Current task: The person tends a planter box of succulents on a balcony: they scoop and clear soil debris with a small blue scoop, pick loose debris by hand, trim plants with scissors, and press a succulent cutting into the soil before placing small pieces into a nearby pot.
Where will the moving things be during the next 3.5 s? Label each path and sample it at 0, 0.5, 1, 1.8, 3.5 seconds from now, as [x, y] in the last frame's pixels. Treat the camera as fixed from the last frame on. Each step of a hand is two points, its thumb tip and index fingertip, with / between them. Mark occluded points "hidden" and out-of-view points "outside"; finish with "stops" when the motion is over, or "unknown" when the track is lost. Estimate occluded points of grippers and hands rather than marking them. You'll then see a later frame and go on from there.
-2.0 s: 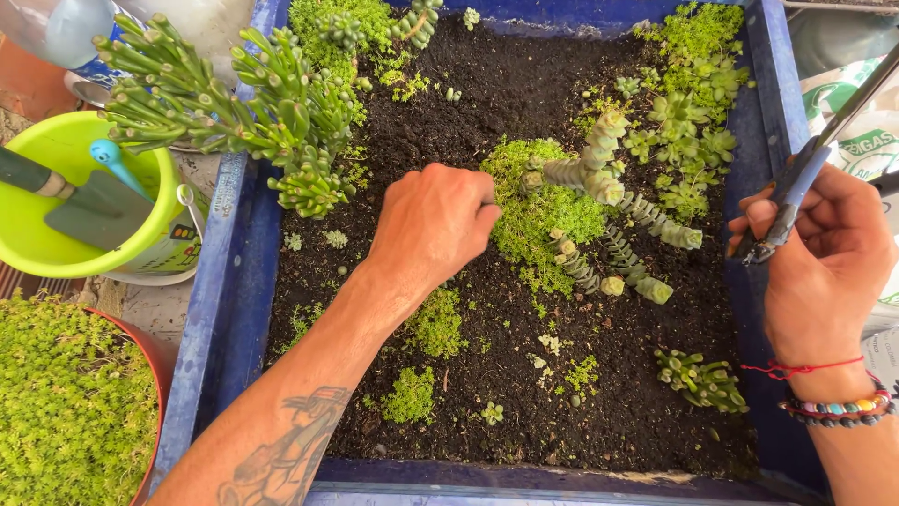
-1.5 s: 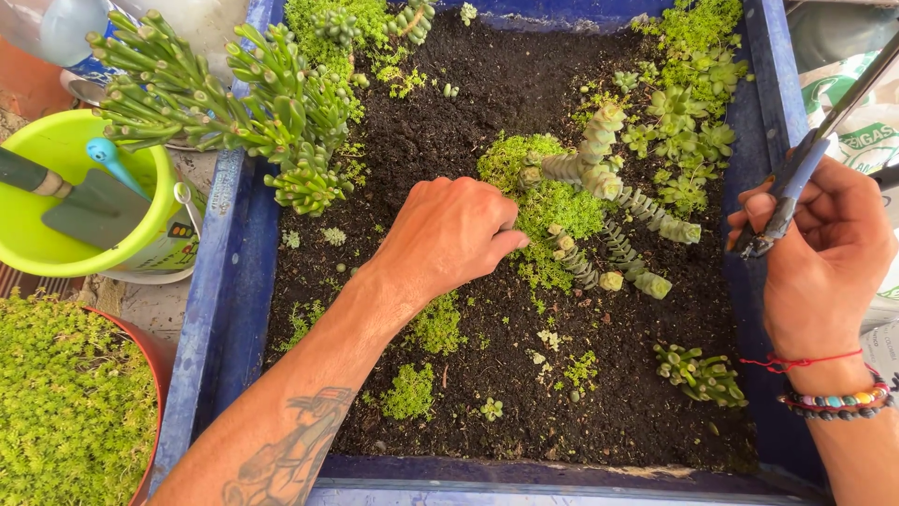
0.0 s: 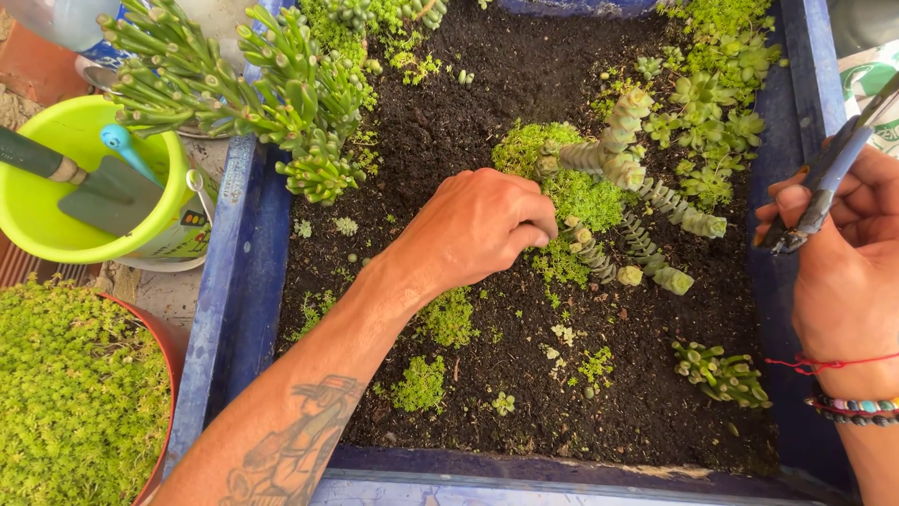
blue-handled scissors: [847, 145] [854, 143] [745, 272] [665, 225] [663, 205]
left hand: [540, 232]/[548, 236] [514, 218]/[514, 220] [368, 317]/[376, 284] [214, 385]/[200, 373] [171, 56]/[149, 49]
right hand: [787, 193]/[824, 156] [796, 195]/[820, 163] [749, 239]/[736, 214] [664, 216]/[649, 276] [667, 231]/[645, 251]

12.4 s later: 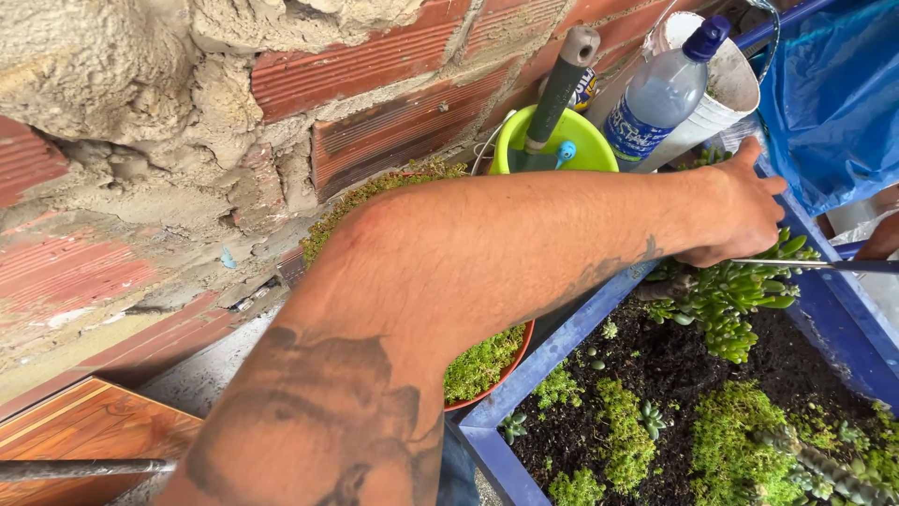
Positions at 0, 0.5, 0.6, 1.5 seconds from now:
left hand: [681, 253]/[714, 250] [715, 212]/[724, 214] [688, 242]/[712, 229] [678, 243]/[709, 222]

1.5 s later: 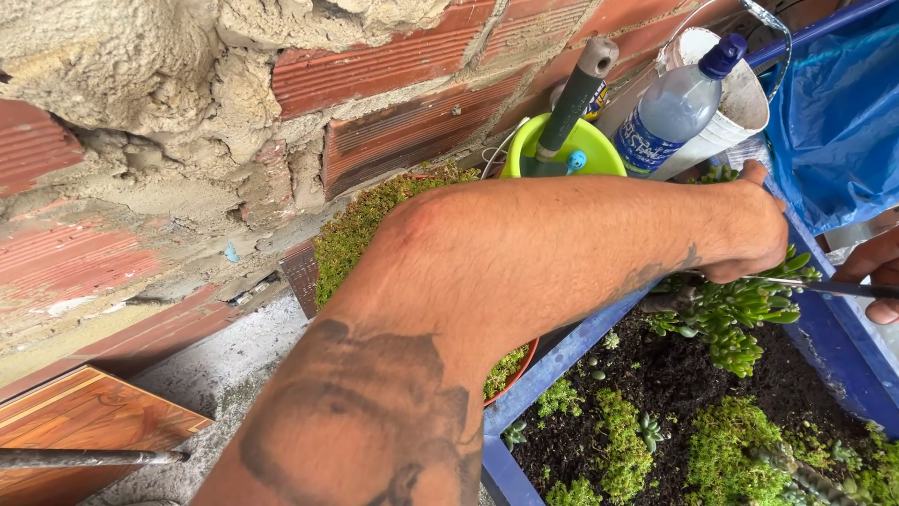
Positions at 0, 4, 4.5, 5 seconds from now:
blue-handled scissors: [822, 287] hidden hidden outside
succulent cutting with tubular green leaves: [716, 177] [743, 163] [791, 187] outside
left hand: [676, 258]/[707, 238] [738, 254]/[752, 246] [786, 296]/[779, 298] outside

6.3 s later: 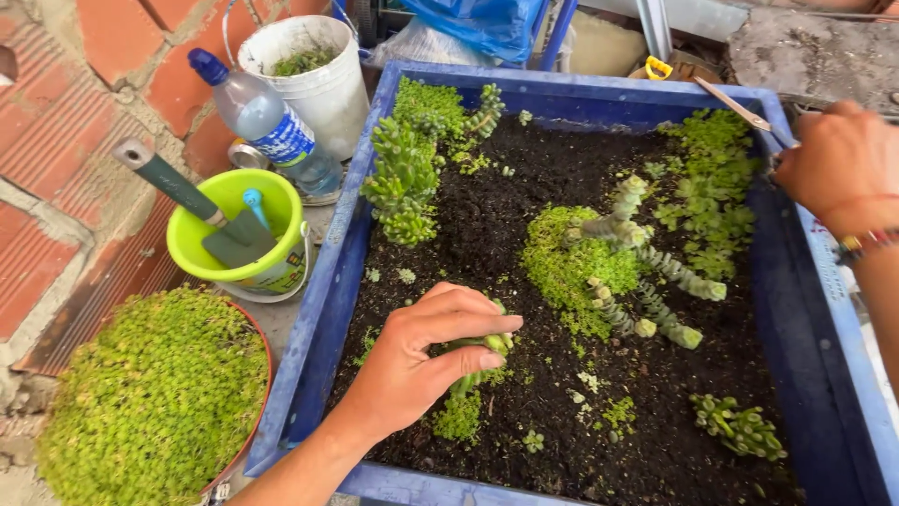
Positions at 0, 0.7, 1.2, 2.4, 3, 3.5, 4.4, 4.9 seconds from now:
blue-handled scissors: [761, 125] [729, 138] stops
succulent cutting with tubular green leaves: [480, 337] [423, 365] [336, 349] [464, 330] [507, 287] [479, 279] [498, 265] [491, 253]
left hand: [501, 367]/[519, 330] [449, 395]/[455, 295] [385, 391]/[378, 374] [484, 404]/[484, 401] [445, 299]/[417, 238] [482, 286]/[481, 251] [438, 234]/[461, 215] [476, 358]/[477, 201]
right hand: [794, 155]/[813, 144] [479, 379]/[458, 358] [440, 370]/[447, 354] [514, 349]/[523, 387] [539, 319]/[529, 332] [536, 301]/[521, 304] [505, 331]/[500, 323] [515, 326]/[507, 335]

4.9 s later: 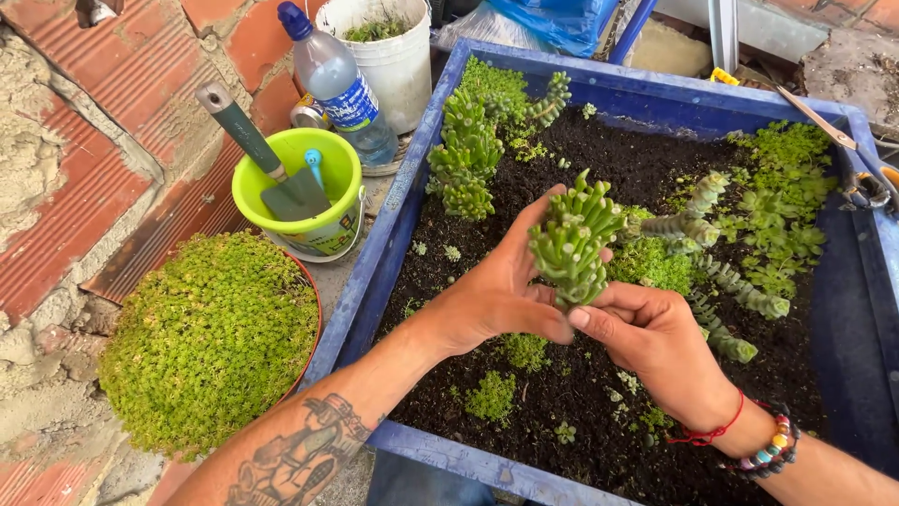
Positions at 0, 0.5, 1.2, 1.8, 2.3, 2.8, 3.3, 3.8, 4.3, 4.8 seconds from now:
succulent cutting with tubular green leaves: [573, 242] [544, 263] [536, 260] [516, 244] [530, 249] [542, 255] [538, 253] [532, 248] [526, 244] [548, 246]
left hand: [562, 341]/[566, 188] [566, 282]/[552, 239] [559, 286]/[548, 234] [546, 263]/[528, 214] [563, 276]/[537, 203] [573, 280]/[543, 223] [570, 275]/[541, 228] [564, 269]/[534, 216] [559, 270]/[535, 212] [576, 307]/[522, 200]
right hand: [584, 318]/[574, 327] [591, 322]/[577, 313] [584, 329]/[575, 327] [605, 307]/[601, 315] [588, 313]/[608, 354] [573, 325]/[579, 292] [561, 339]/[571, 327] [566, 335]/[575, 329] [600, 305]/[610, 345] [572, 323]/[589, 320]

